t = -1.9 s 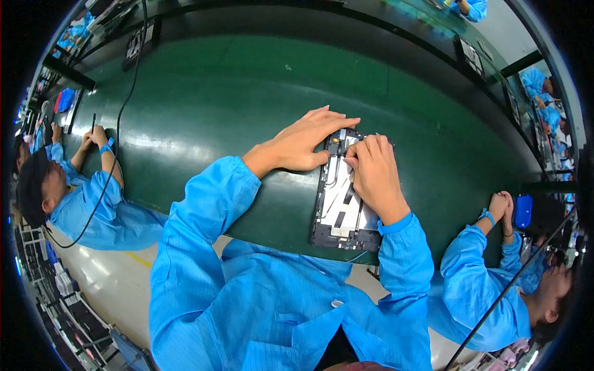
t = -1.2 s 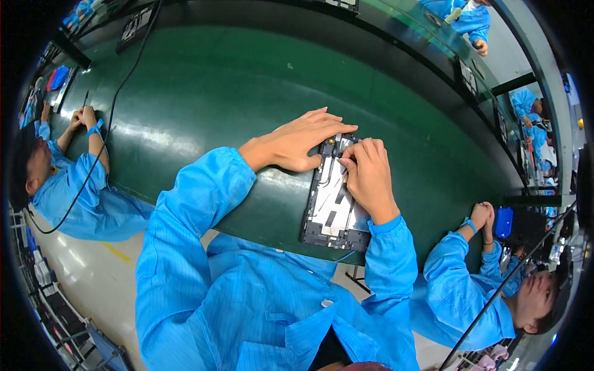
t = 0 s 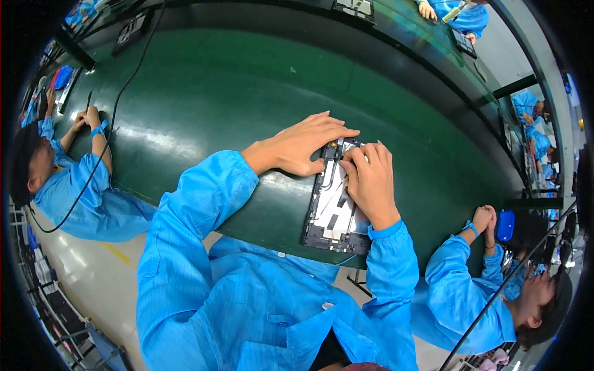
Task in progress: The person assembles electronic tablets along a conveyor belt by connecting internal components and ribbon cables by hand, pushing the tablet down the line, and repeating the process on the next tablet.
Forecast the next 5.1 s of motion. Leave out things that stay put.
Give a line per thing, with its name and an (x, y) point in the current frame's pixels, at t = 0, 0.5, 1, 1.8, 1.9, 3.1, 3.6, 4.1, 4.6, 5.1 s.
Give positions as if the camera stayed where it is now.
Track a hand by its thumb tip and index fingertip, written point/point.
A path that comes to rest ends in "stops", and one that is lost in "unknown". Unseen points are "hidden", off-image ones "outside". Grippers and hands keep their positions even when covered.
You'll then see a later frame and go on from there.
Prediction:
right hand: (343, 164)/(349, 159) (346, 161)/(353, 158) (349, 161)/(354, 159) (351, 161)/(350, 156) (351, 162)/(349, 157) (367, 155)/(366, 150) stops

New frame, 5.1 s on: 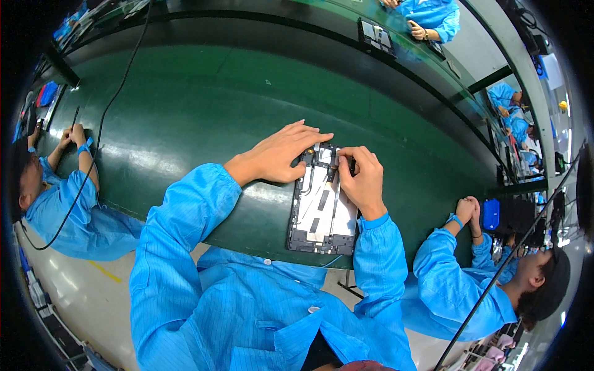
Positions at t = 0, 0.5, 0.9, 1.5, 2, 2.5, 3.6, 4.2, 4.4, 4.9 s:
left hand: (300, 165)/(330, 137) (300, 166)/(329, 138) (301, 165)/(330, 137) (299, 166)/(329, 137) (300, 166)/(328, 137) (282, 160)/(293, 162) (278, 168)/(296, 167) (280, 165)/(298, 165) (281, 162)/(298, 164) (290, 164)/(300, 165)
right hand: (343, 159)/(343, 155) (342, 160)/(342, 157) (343, 159)/(343, 156) (343, 161)/(342, 156) (343, 162)/(342, 156) (343, 160)/(341, 154) (343, 162)/(341, 156) (349, 158)/(346, 155) (349, 156)/(345, 151) (350, 174)/(349, 160)

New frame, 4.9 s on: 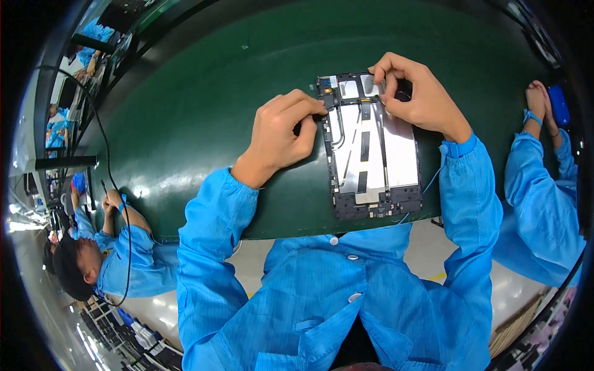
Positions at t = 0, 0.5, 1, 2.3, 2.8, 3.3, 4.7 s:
left hand: (308, 117)/(320, 113) (326, 122)/(328, 113) (326, 125)/(326, 116) (347, 154)/(361, 125) (334, 142)/(349, 125) (349, 137)/(368, 131) (340, 153)/(361, 138)
right hand: (386, 98)/(377, 82) (387, 108)/(376, 90) (393, 113)/(382, 98) (397, 89)/(401, 83) (399, 100)/(401, 89) (394, 106)/(391, 90) (400, 108)/(396, 90)

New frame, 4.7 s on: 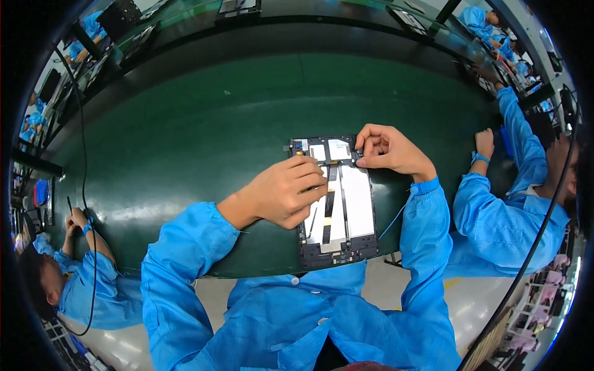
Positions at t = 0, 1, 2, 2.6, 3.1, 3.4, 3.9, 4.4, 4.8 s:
left hand: (305, 204)/(324, 191) (313, 202)/(318, 191) (307, 198)/(324, 184) (306, 174)/(312, 165) (290, 172)/(305, 169) (290, 168)/(309, 172) (318, 171)/(346, 176) (311, 183)/(341, 178) (313, 191)/(342, 180)
right hand: (359, 165)/(357, 149) (357, 164)/(356, 149) (359, 167)/(354, 150) (359, 169)/(355, 152) (352, 164)/(347, 145) (351, 162)/(346, 144) (350, 157)/(345, 143) (356, 166)/(350, 150) (357, 167)/(349, 150)

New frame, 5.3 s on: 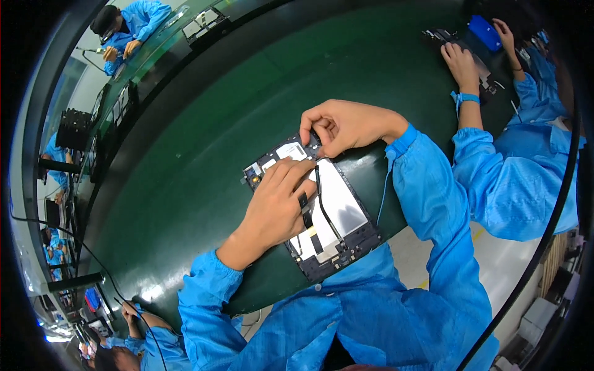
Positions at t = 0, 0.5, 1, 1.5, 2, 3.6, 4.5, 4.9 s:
left hand: (306, 199)/(308, 187) (300, 209)/(303, 197) (311, 213)/(310, 196) (313, 210)/(315, 190) (317, 208)/(320, 185) (317, 209)/(325, 172) (314, 206)/(321, 175) (297, 198)/(304, 180)
right hand: (323, 159)/(309, 147) (319, 161)/(306, 148) (296, 156)/(292, 139) (292, 154)/(294, 146) (289, 154)/(291, 149) (313, 166)/(288, 147) stops

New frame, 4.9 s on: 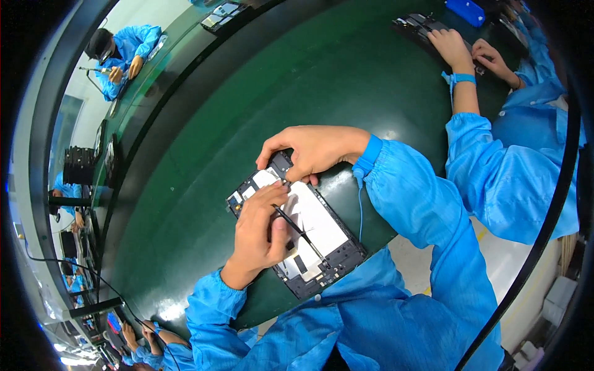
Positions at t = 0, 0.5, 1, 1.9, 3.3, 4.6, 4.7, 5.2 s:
left hand: (279, 219)/(284, 200) (261, 271)/(266, 260) (271, 280)/(274, 262) (277, 286)/(280, 271) (269, 269)/(270, 253) (254, 264)/(257, 249) (254, 264)/(257, 249) (265, 258)/(265, 246)
right hand: (290, 182)/(265, 172) (290, 177)/(267, 172) (270, 161)/(264, 156) (276, 242)/(274, 243) (262, 223)/(258, 220) (254, 225)/(251, 223) (254, 225)/(251, 222) (258, 218)/(254, 214)

